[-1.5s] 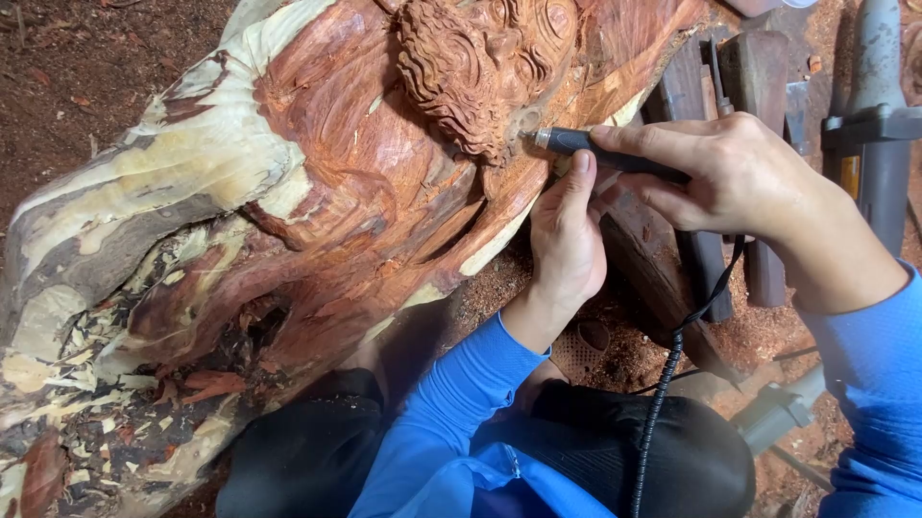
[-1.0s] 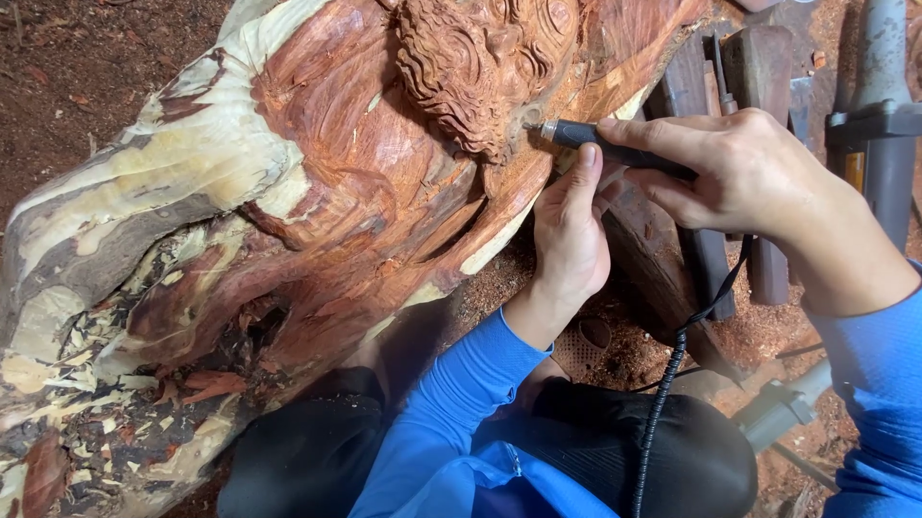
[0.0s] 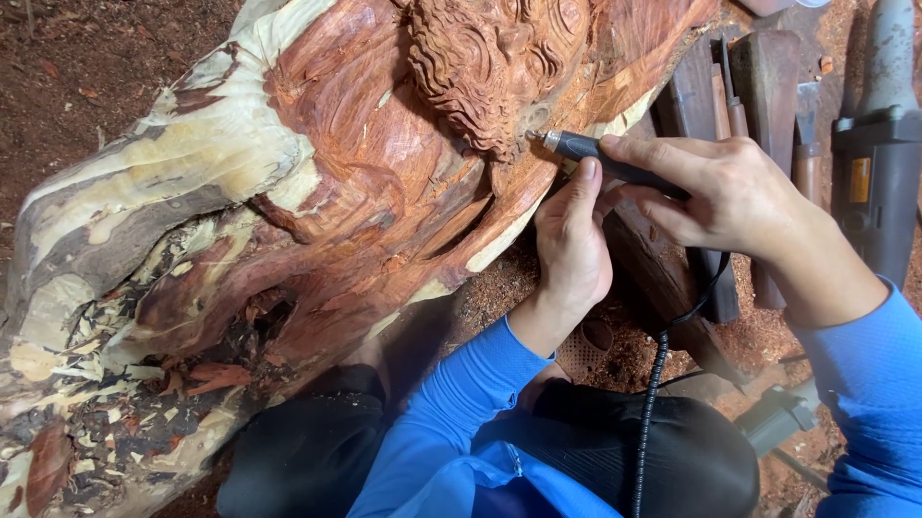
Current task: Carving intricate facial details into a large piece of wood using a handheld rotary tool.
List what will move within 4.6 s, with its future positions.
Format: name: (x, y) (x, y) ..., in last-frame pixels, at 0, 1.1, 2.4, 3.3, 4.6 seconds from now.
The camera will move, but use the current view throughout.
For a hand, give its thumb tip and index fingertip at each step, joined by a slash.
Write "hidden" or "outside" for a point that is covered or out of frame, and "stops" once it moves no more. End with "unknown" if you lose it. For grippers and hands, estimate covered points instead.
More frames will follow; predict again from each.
black pen-style rotary tool: (628, 164) (835, 117) (625, 158) (650, 121) (601, 192)
left hand: (588, 163)/(614, 152) (640, 217)/(653, 196) (603, 124)/(604, 134) (602, 82)/(610, 83) (583, 146)/(604, 135)
right hand: (639, 193)/(611, 142) (784, 171)/(787, 114) (618, 193)/(636, 112) (646, 153)/(629, 77) (592, 237)/(602, 159)

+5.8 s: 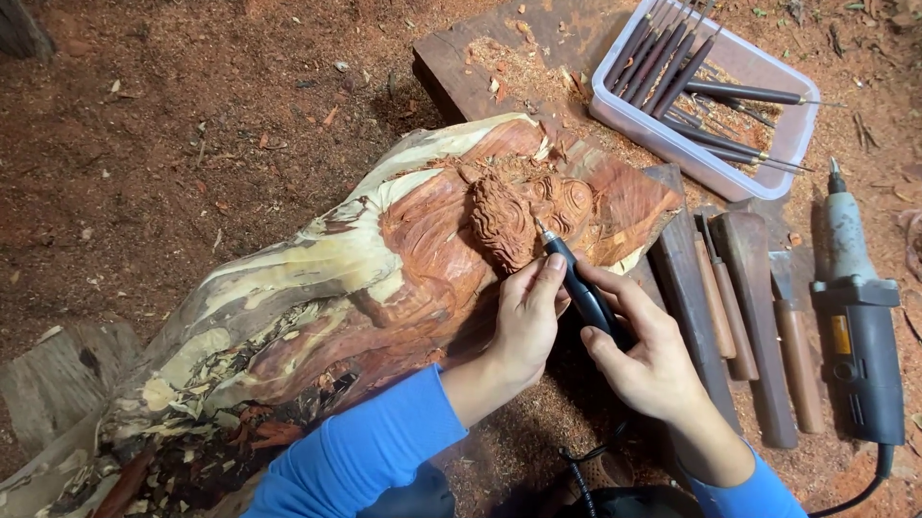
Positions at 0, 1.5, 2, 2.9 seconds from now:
black pen-style rotary tool: (585, 295) hidden hidden (682, 208)
large log with carved face: (346, 302) (346, 302) (330, 341) (332, 331)
left hand: (561, 251)/(576, 281) outside (65, 501)/(42, 487) outside/(96, 505)

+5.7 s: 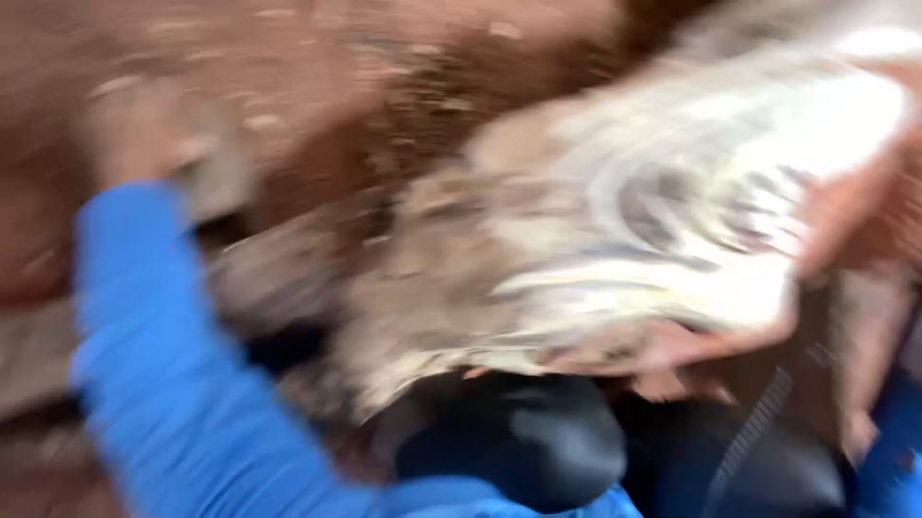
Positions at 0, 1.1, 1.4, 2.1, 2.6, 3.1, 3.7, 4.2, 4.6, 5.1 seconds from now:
large log with carved face: hidden (547, 259) (584, 278) stops
small grey wooden block: (205, 165) (237, 222) stops
left hand: (199, 143)/(178, 131) outside outside outside outside outside outside outside outside outside

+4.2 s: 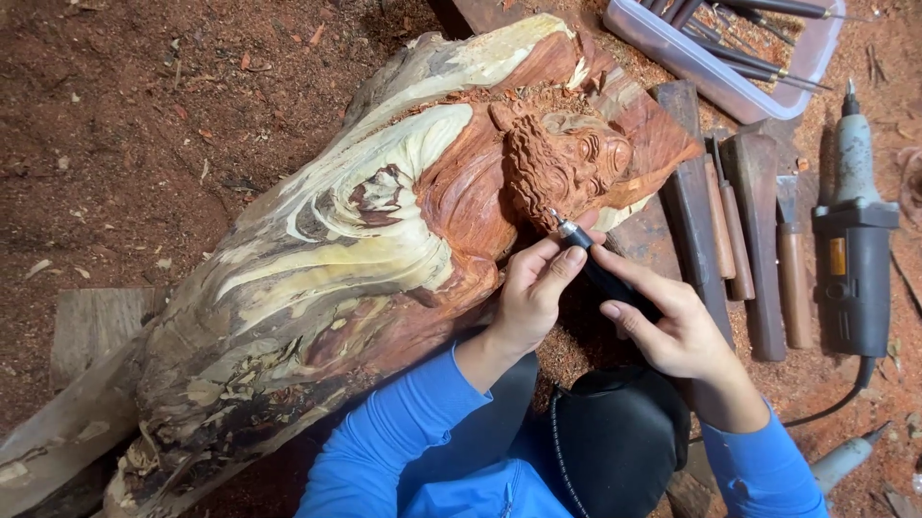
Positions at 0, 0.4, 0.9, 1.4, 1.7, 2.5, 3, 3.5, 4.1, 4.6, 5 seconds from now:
black pen-style rotary tool: (611, 275) (603, 272) (607, 292) (624, 315) (624, 300) (612, 269) (612, 272) (600, 293) (595, 285) (595, 284) (609, 309)
left hand: (584, 249)/(599, 230) (577, 243)/(596, 231) (594, 259)/(616, 236) (616, 272)/(631, 273) (617, 269)/(632, 254) (583, 244)/(604, 237) (582, 247)/(604, 241) (574, 264)/(595, 254) (572, 255)/(590, 244) (572, 257)/(590, 244) (594, 278)/(617, 265)
right hand: (599, 306)/(586, 255) (601, 297)/(590, 248) (605, 323)/(611, 258) (674, 358)/(680, 347) (623, 332)/(632, 273) (620, 308)/(611, 253) (621, 311)/(609, 254) (601, 325)/(592, 280) (592, 313)/(586, 270) (593, 314)/(587, 272) (610, 348)/(611, 291)

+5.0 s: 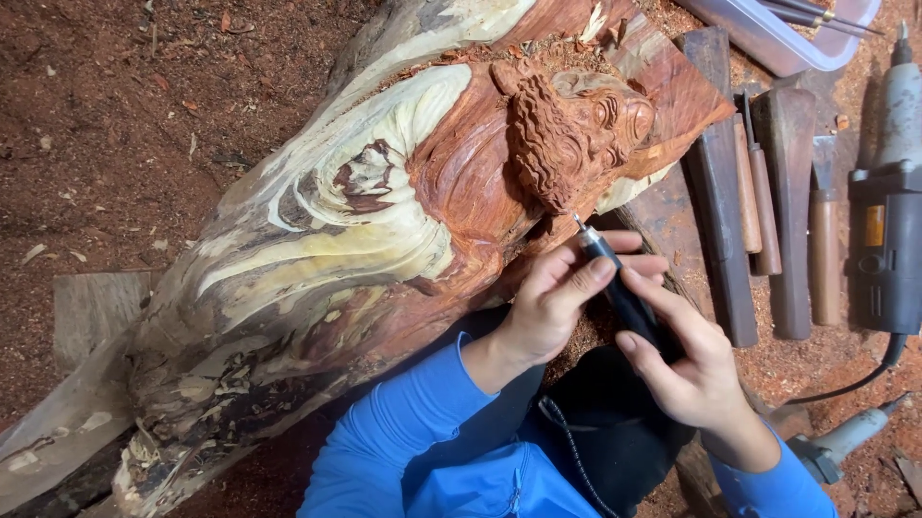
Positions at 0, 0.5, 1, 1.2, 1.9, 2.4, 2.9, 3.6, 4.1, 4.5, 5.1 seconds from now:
black pen-style rotary tool: (625, 295) (581, 288) (585, 285) (590, 282) (589, 279) (587, 280) (586, 280) (600, 275) (591, 275) (590, 257) (593, 259)
left hand: (609, 264)/(635, 247) (557, 244)/(588, 226) (571, 241)/(594, 225) (578, 245)/(602, 239) (575, 239)/(595, 229) (570, 246)/(586, 212) (575, 245)/(587, 213) (584, 241)/(607, 235) (576, 247)/(601, 229) (568, 233)/(594, 212) (565, 227)/(588, 197)
right hand: (625, 336)/(627, 274) (584, 326)/(585, 254) (578, 322)/(586, 251) (580, 323)/(590, 251) (578, 320)/(588, 251) (583, 319)/(593, 259) (578, 313)/(591, 256) (600, 314)/(604, 253) (590, 313)/(595, 256) (591, 295)/(589, 242) (591, 292)/(590, 238)

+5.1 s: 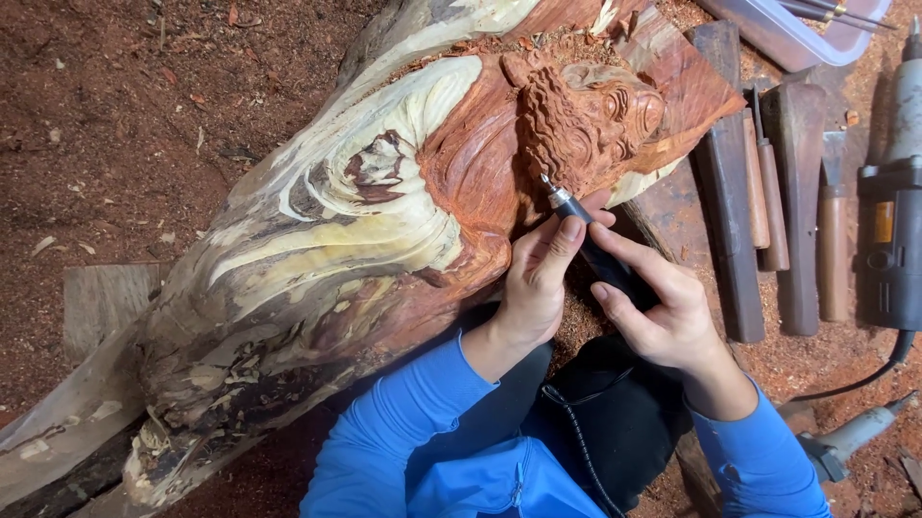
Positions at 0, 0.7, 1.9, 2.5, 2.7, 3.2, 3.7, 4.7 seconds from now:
left hand: (575, 220)/(598, 190) (586, 226)/(604, 195) (586, 215)/(607, 195) (581, 214)/(605, 194) (588, 217)/(608, 194) (591, 220)/(606, 193) (601, 223)/(618, 204) (607, 222)/(622, 215)

